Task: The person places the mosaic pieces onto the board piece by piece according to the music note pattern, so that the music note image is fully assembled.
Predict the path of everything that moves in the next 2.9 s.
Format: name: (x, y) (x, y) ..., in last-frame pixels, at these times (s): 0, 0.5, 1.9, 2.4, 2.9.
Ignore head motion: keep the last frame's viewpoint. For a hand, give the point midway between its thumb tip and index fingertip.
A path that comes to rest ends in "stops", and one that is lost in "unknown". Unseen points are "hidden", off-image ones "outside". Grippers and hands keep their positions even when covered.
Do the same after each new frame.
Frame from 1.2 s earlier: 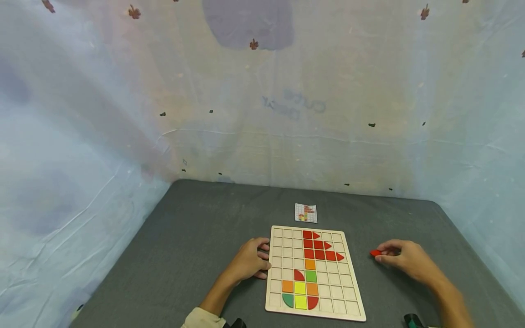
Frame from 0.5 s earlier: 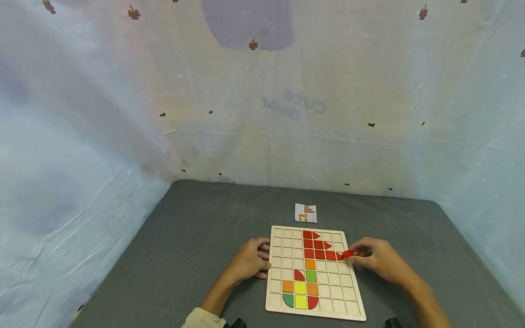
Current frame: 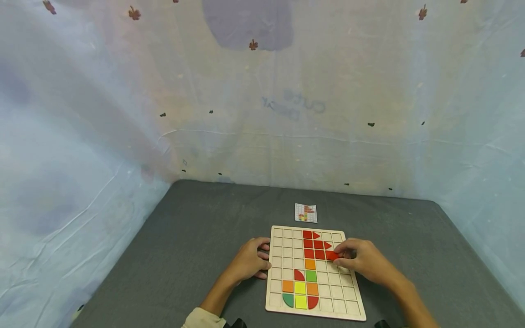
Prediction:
red quarter-circle mosaic piece: (333, 256) (320, 259) (289, 271) stops
right hand: (331, 259) (317, 262) (285, 275) stops

